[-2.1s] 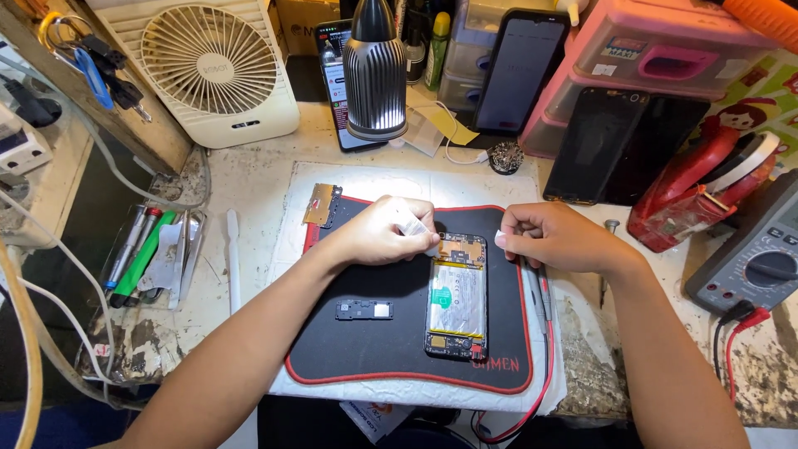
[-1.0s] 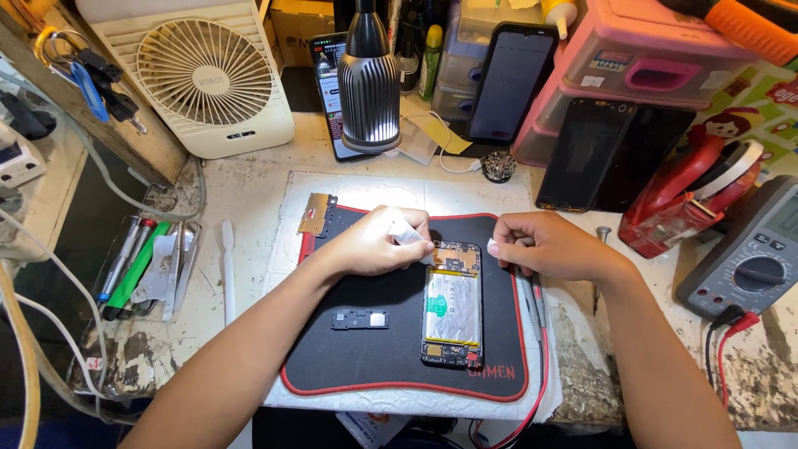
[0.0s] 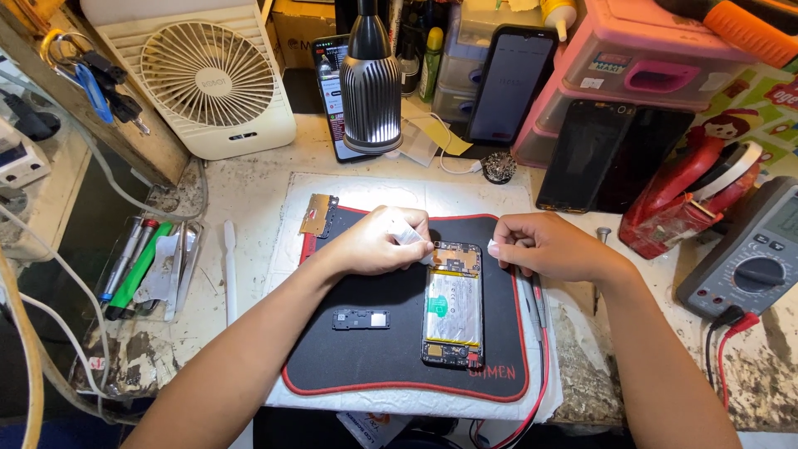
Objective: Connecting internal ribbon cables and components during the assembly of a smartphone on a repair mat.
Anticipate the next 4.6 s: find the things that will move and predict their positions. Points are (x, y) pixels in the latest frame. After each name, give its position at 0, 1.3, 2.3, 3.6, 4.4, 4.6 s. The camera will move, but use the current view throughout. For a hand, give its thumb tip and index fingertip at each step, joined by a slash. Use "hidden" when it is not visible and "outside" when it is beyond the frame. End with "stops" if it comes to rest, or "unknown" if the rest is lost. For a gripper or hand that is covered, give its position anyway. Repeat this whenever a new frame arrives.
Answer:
small white glue tube: (409, 237) (405, 230) (416, 229) (422, 231) (434, 237) (441, 238)
small white tube cap: (494, 248) (486, 225) (457, 255) (458, 251) (461, 245) (463, 244)
left hand: (428, 248)/(413, 254) (425, 234)/(418, 241) (423, 215)/(423, 230) (431, 220)/(426, 229) (444, 229)/(448, 233) (449, 231)/(452, 234)
right hand: (498, 253)/(501, 263) (487, 228)/(487, 230) (455, 260)/(459, 261) (457, 255)/(460, 254) (458, 247)/(459, 256) (469, 235)/(472, 270)

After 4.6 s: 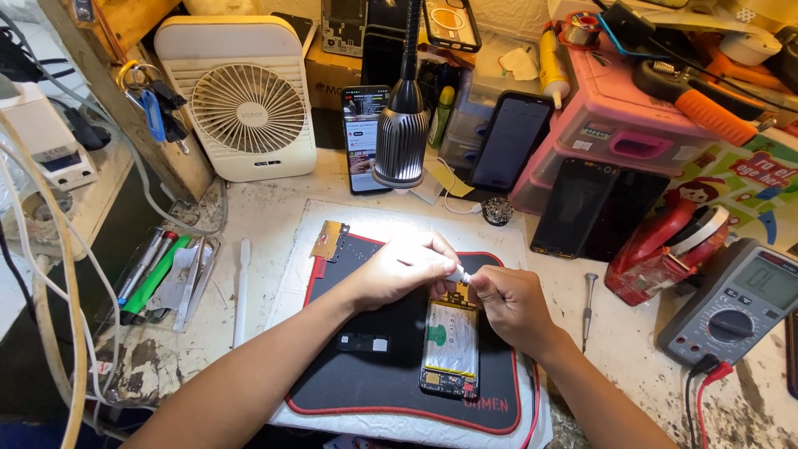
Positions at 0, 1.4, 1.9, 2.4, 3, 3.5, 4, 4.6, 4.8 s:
small white glue tube: (449, 271) (534, 107) (506, 58) stops
left hand: (456, 265)/(458, 268) (430, 229)/(440, 239) (419, 231)/(420, 247) (418, 249)/(421, 256) (419, 251)/(417, 260) (419, 252)/(417, 262) stops
right hand: (474, 270)/(474, 303) (544, 125)/(562, 151) (460, 170)/(477, 189) (459, 289)/(450, 263) (449, 295)/(442, 269) (455, 280)/(468, 296) (417, 380)/(470, 378) (408, 367)/(467, 371) (411, 367)/(468, 371)

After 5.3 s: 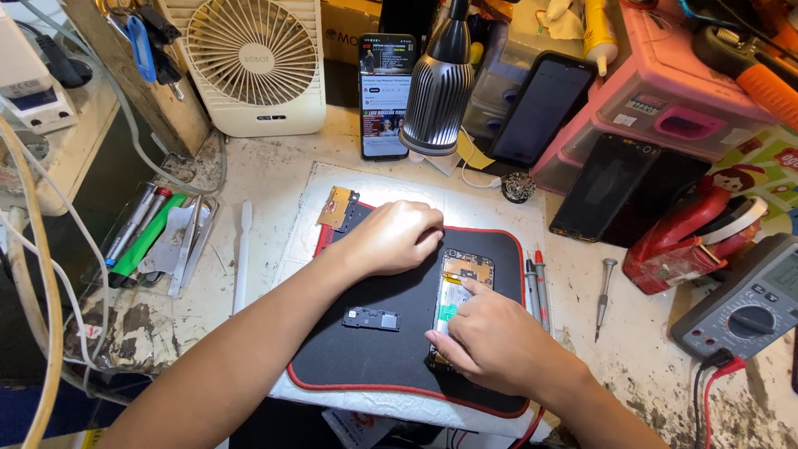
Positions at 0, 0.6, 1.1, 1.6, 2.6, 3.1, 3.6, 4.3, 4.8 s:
left hand: (438, 234)/(429, 238) (437, 234)/(427, 238) (437, 233)/(429, 238) (437, 233)/(429, 238) (451, 271)/(434, 270) (455, 272)/(437, 270) (454, 273)/(437, 272) (437, 260)/(433, 259) (438, 280)/(448, 284)
right hand: (426, 337)/(481, 355) (422, 338)/(472, 352) (421, 340)/(473, 352) (432, 331)/(470, 348) (490, 236)/(483, 231) (491, 236)/(484, 231) (492, 233)/(483, 232) (473, 255)/(477, 232) (468, 261)/(469, 240)

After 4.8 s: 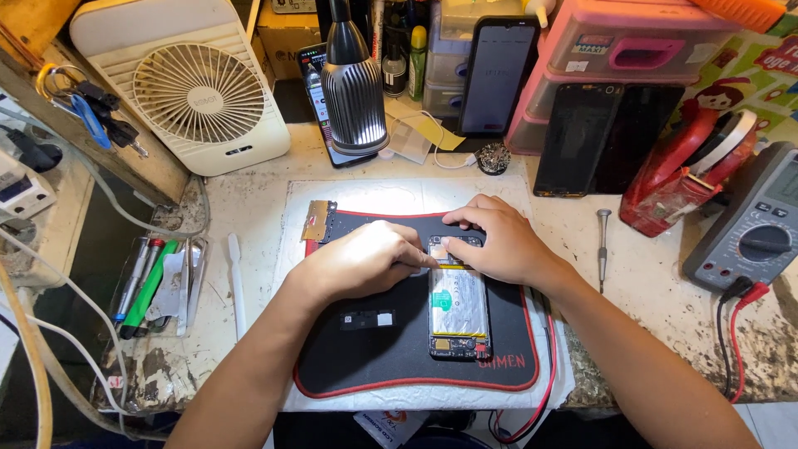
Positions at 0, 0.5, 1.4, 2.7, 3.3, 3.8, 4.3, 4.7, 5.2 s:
opened smartphone with exposed battery: (458, 299) (458, 299) (458, 299) (457, 297) (460, 292) (455, 274) (456, 270) (472, 230) (472, 240)
left hand: (418, 269)/(431, 270) (426, 266)/(439, 268) (422, 265)/(430, 271) (414, 266)/(415, 273) (423, 238)/(426, 223) (419, 222)/(414, 204) (448, 261)/(446, 230) (458, 240)/(452, 196) (452, 231)/(458, 207)
right hand: (448, 243)/(448, 222) (450, 238)/(448, 220) (453, 234)/(448, 219) (464, 316)/(451, 225) (463, 259)/(473, 201) (469, 226)/(483, 190) (472, 211)/(475, 199) (457, 229)/(468, 176) (457, 239)/(469, 199)

